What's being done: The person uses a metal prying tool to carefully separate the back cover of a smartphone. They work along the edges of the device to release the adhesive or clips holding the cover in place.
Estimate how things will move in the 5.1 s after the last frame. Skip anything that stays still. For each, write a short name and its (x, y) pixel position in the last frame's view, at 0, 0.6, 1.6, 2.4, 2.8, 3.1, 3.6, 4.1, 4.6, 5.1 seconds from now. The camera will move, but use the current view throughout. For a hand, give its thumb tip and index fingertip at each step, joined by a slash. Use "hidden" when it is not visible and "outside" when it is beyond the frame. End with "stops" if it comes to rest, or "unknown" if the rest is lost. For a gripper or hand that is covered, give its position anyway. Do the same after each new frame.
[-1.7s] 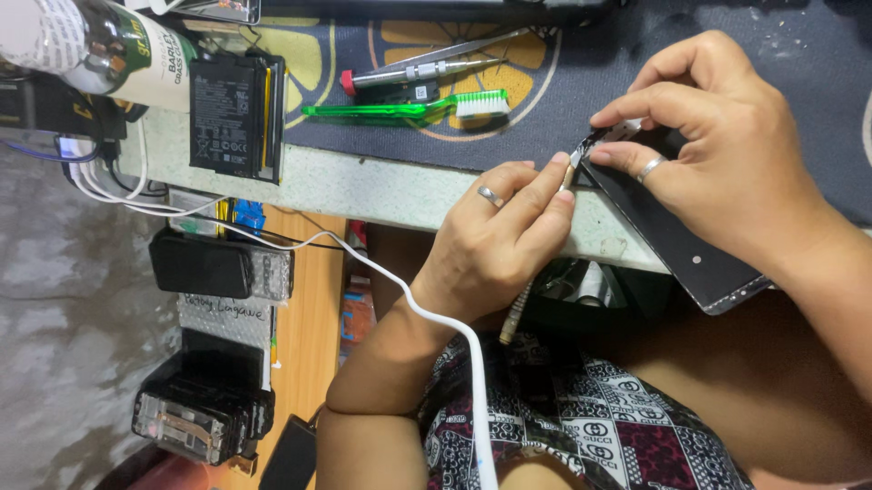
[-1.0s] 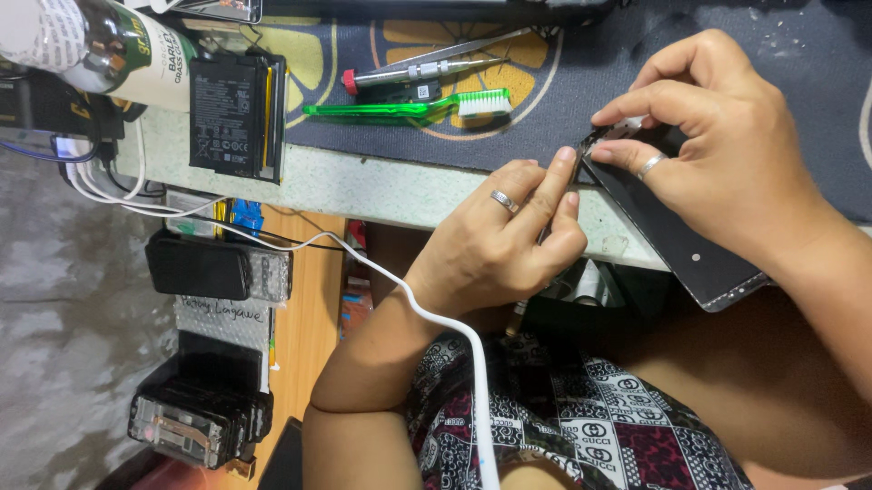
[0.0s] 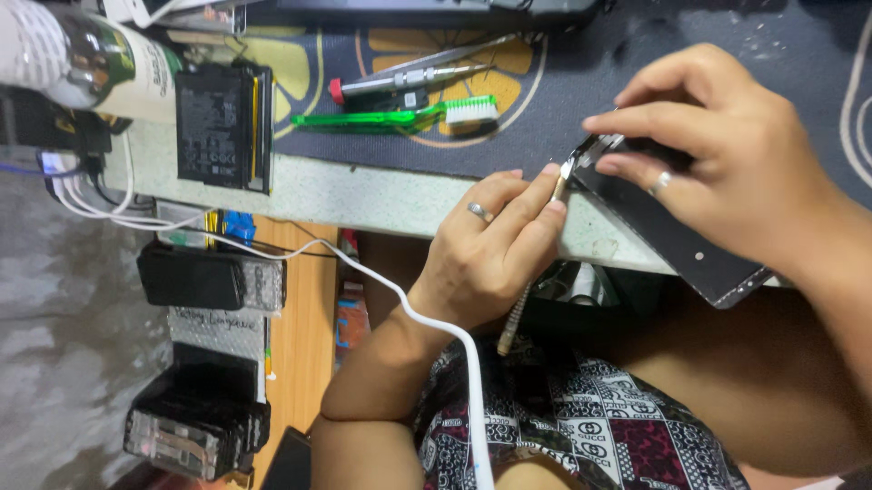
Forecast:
black opened smartphone: (670, 207) (645, 180) (648, 179) (646, 179) (643, 210) (639, 212) (639, 210) (640, 174) stops
metal prying tool: (535, 259) (525, 253) (475, 213) (542, 265) (566, 267) (570, 264) (512, 247) (517, 262) (532, 263) (530, 259)
left hand: (550, 227)/(555, 195) (544, 224)/(545, 202) (530, 187)/(527, 176) (562, 240)/(554, 210) (576, 235)/(565, 212) (575, 232)/(568, 209) (539, 205)/(538, 187) (539, 228)/(537, 212) (545, 229)/(545, 206) (550, 228)/(548, 200)
right hand: (606, 168)/(602, 122) (625, 227)/(608, 170) (619, 231)/(605, 169) (619, 234)/(610, 172) (614, 242)/(607, 172) (613, 240)/(607, 171) (607, 242)/(605, 173) (619, 224)/(605, 168) (620, 225)/(606, 169) unknown

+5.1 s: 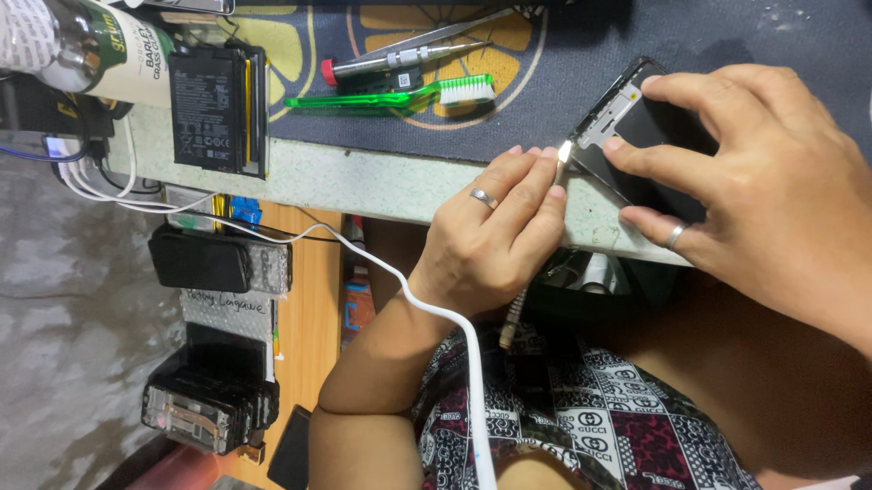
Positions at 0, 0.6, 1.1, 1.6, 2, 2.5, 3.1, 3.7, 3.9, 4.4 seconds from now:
metal prying tool: (535, 245) (525, 240) (530, 231) (503, 221) (519, 230) (500, 212) (513, 225) (523, 224) (526, 221) (512, 221)
left hand: (558, 213)/(556, 183) (544, 206)/(550, 179) (556, 195)/(560, 167) (541, 192)/(535, 170) (543, 199)/(548, 177) (547, 162)/(541, 145) (545, 184)/(543, 175) (554, 179)/(549, 169) (554, 179)/(552, 166) (544, 180)/(541, 173)

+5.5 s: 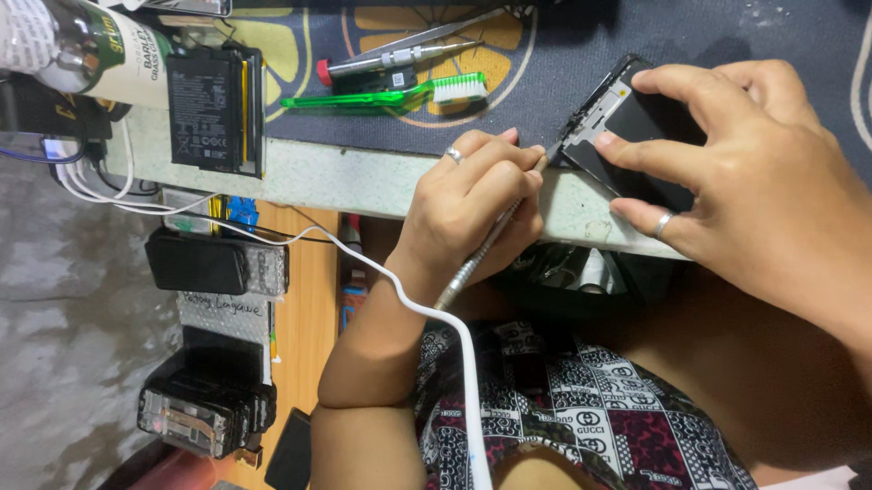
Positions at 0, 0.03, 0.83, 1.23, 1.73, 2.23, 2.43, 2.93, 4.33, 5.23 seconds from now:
black opened smartphone: (653, 154) (653, 154) (656, 155) (657, 164) (658, 191) (654, 192) stops
metal prying tool: (500, 223) (501, 224) (518, 240) (529, 234) (514, 232) (536, 241) (540, 244) (529, 240) (523, 224) (518, 230)
left hand: (535, 179)/(526, 184) (536, 178)/(527, 185) (546, 193)/(540, 187) (553, 192)/(551, 174) (557, 188)/(548, 168) (564, 194)/(559, 176) (565, 194)/(557, 177) (557, 186)/(556, 167) (560, 177)/(552, 160) (556, 179)/(548, 166)
right hand: (626, 206)/(611, 146) (626, 207)/(611, 146) (626, 209)/(615, 149) (626, 211)/(611, 148) (615, 224)/(621, 152) (612, 225)/(615, 151) (613, 223)/(614, 153) (612, 216)/(613, 148) stops

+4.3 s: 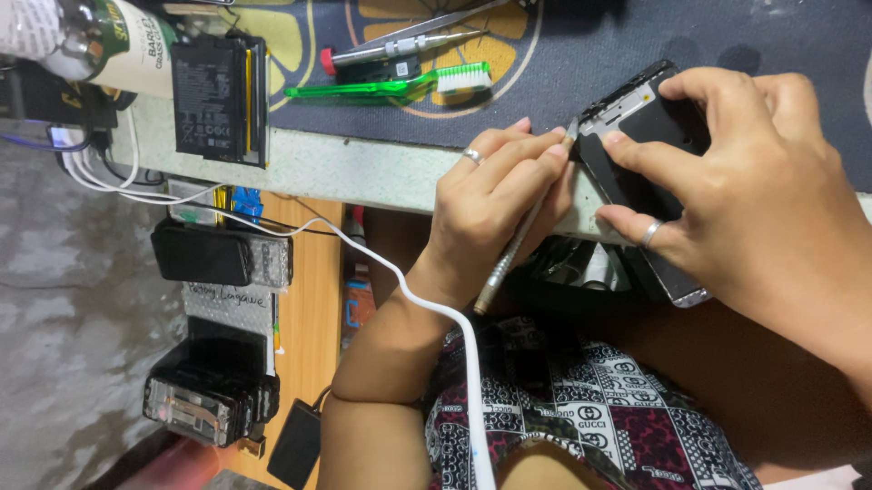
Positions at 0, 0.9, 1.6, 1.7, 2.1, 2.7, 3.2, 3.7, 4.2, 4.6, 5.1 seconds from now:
black opened smartphone: (657, 182) (657, 182) (656, 184) (655, 183) (668, 184) (685, 125) (685, 132) (681, 125) (680, 125) (676, 126) (672, 124)
metal prying tool: (527, 218) (522, 224) (527, 226) (524, 229) (523, 219) (524, 236) (535, 239) (482, 206) (507, 225) (522, 237) (518, 240)
left hand: (565, 170)/(558, 153) (561, 172)/(553, 159) (560, 173)/(556, 160) (556, 174)/(554, 160) (566, 165)/(559, 147) (560, 186)/(555, 180) (570, 183)/(557, 184) (547, 157)/(525, 155) (550, 188)/(535, 186) (557, 190)/(549, 185) (559, 183)/(544, 187)
right hand: (619, 214)/(618, 147) (617, 210)/(618, 145) (619, 212)/(617, 145) (619, 212)/(618, 145) (622, 218)/(627, 147) (656, 194)/(618, 144) (661, 194)/(617, 145) (654, 190)/(616, 137) stops

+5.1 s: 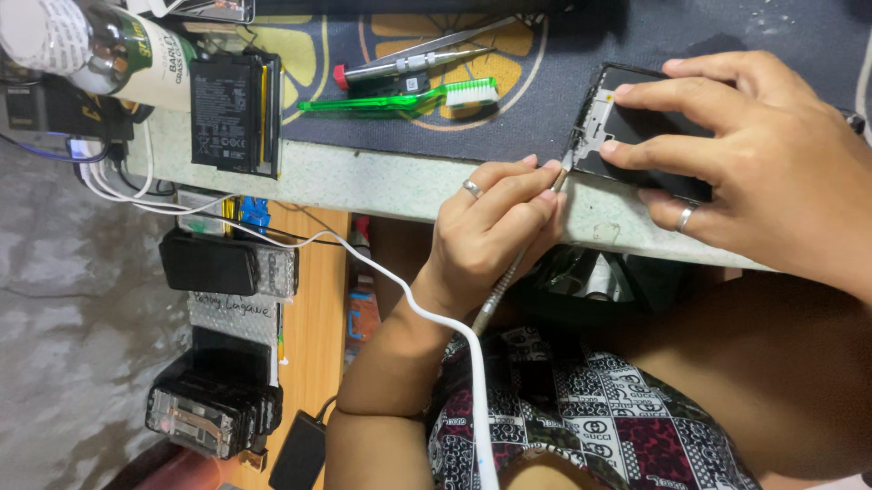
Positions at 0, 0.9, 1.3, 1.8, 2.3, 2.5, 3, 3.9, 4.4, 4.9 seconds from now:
metal prying tool: (525, 245) (527, 238) (528, 237) (523, 238) (529, 240) (532, 244) (535, 232) (484, 201) (520, 234) (531, 229)
left hand: (566, 188)/(552, 192) (564, 186)/(550, 189) (565, 184)/(550, 188) (566, 185)/(552, 189) (566, 196)/(558, 187) (562, 203)/(561, 189) (565, 190)/(564, 175) (546, 162)/(534, 157) (560, 183)/(542, 187) (567, 173)/(549, 180)

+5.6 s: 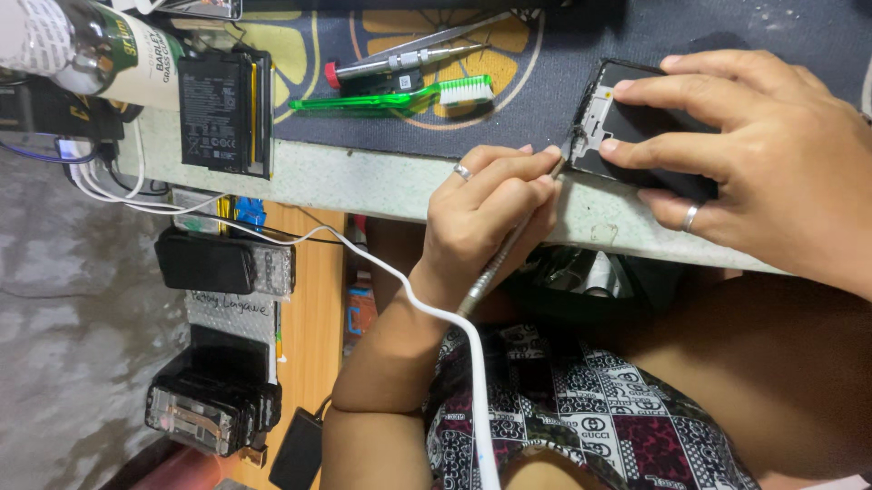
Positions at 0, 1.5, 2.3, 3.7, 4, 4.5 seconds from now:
metal prying tool: (515, 229) (523, 245) (521, 227) (528, 222) (506, 215) (520, 223)
left hand: (555, 188)/(540, 189) (541, 190)/(535, 188) (557, 172)/(542, 179) (563, 165)/(548, 172) (557, 166)/(532, 173) (559, 166)/(540, 176)

